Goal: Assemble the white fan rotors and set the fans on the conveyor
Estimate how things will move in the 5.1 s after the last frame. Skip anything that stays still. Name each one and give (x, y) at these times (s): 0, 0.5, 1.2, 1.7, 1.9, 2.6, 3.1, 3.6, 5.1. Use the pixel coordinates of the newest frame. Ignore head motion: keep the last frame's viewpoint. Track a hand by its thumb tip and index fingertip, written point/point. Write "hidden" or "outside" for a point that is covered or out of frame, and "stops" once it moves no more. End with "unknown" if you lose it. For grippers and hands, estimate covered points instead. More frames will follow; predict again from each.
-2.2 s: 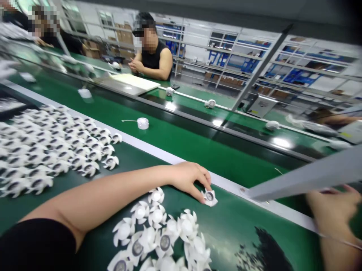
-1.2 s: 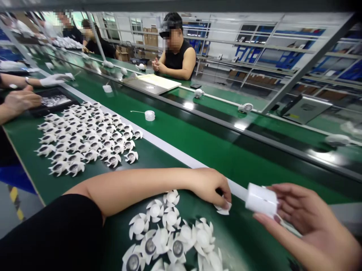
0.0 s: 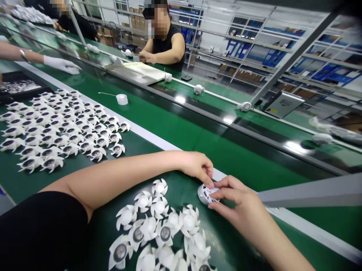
white fan rotor: (189, 220) (189, 220) (189, 220) (190, 211) (189, 208) (217, 201) (214, 206) (213, 203) (212, 189)
white fan housing with wire: (208, 193) (209, 195) (258, 148) stops
white fan housing with wire: hidden hidden hidden outside outside outside outside outside (334, 211)
left hand: (211, 192)/(210, 181) (213, 194)/(207, 184) (182, 256)/(206, 217) (190, 219)/(202, 226) (188, 209)/(201, 211) (213, 198)/(221, 196) (211, 211)/(211, 209) (208, 203)/(210, 204) (206, 200)/(226, 190)
right hand: (212, 201)/(209, 202) (211, 203)/(209, 201) (257, 190)/(256, 179) (270, 250)/(274, 261) (267, 250)/(273, 265) (239, 208)/(238, 212) (224, 208)/(223, 213) (222, 203)/(220, 206) (307, 189)/(336, 193)

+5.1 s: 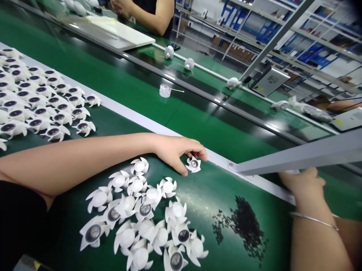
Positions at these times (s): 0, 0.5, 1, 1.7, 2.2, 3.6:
white fan rotor: (167, 187) (167, 187) (167, 187) (167, 187) (167, 187) (174, 177)
white fan housing with wire: (291, 173) (278, 173) (250, 174) (195, 162) (195, 163) (227, 117)
left hand: (186, 174)/(206, 164) (187, 174)/(205, 164) (196, 163)/(205, 154) (202, 160)/(203, 153) (200, 160)/(201, 154) (171, 181)/(178, 183)

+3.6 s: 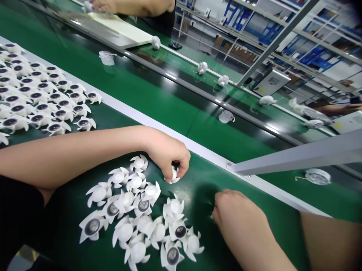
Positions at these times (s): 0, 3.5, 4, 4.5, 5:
white fan rotor: (173, 175) (195, 168) (195, 168) hidden hidden
white fan housing with wire: (318, 177) (243, 192) (219, 177) (198, 164) (198, 161)
left hand: (170, 178)/(177, 181) (189, 173)/(201, 164) (187, 174)/(202, 163) (198, 166)/(205, 154) (197, 164)/(204, 152)
right hand: (229, 210)/(221, 216) (259, 167)/(255, 161) (217, 183)/(220, 174) (199, 174)/(197, 168) (197, 171)/(199, 168)

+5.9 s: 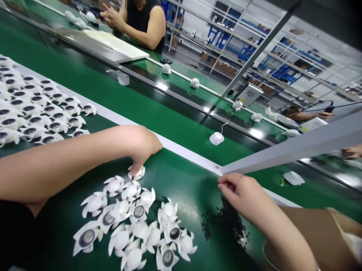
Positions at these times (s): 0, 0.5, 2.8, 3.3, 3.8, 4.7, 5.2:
white fan rotor: (136, 172) (173, 162) (185, 179) (185, 177) (186, 176) hidden hidden
white fan housing with wire: (294, 178) (294, 178) (247, 154) hidden hidden (185, 176) (184, 175)
left hand: (132, 174)/(151, 156) (170, 165)/(176, 166) (177, 188)/(191, 173) (177, 187)/(191, 172) (179, 189)/(198, 168) (178, 188)/(193, 169) (187, 177)/(191, 168)
right hand: (221, 182)/(219, 185) (228, 204)/(227, 213) (235, 164)/(233, 161) unknown

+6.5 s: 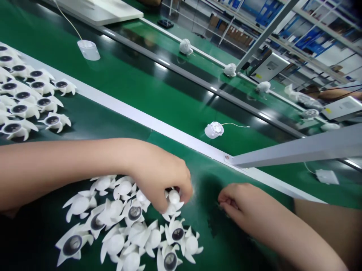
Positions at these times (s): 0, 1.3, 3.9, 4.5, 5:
white fan rotor: (174, 199) (190, 172) (190, 175) hidden hidden
white fan housing with wire: (327, 177) (327, 177) hidden (191, 171) (211, 137)
left hand: (164, 207)/(183, 210) (195, 168)/(197, 170) (203, 164)/(205, 153) (194, 171)/(197, 155) (193, 172)/(183, 159)
right hand: (228, 198)/(225, 208) (223, 186)/(226, 197) unknown

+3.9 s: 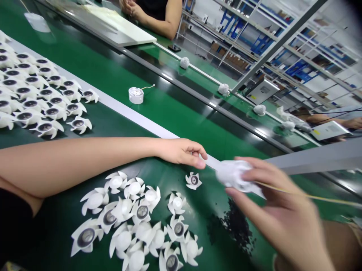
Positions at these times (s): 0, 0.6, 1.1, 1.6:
white fan rotor: (177, 203) (177, 203) (177, 203) (183, 194)
white fan housing with wire: hidden (194, 177) (213, 148) (213, 148)
left hand: (207, 170)/(207, 162) (197, 177)/(200, 164) (198, 177)/(188, 166) (181, 203)/(193, 199)

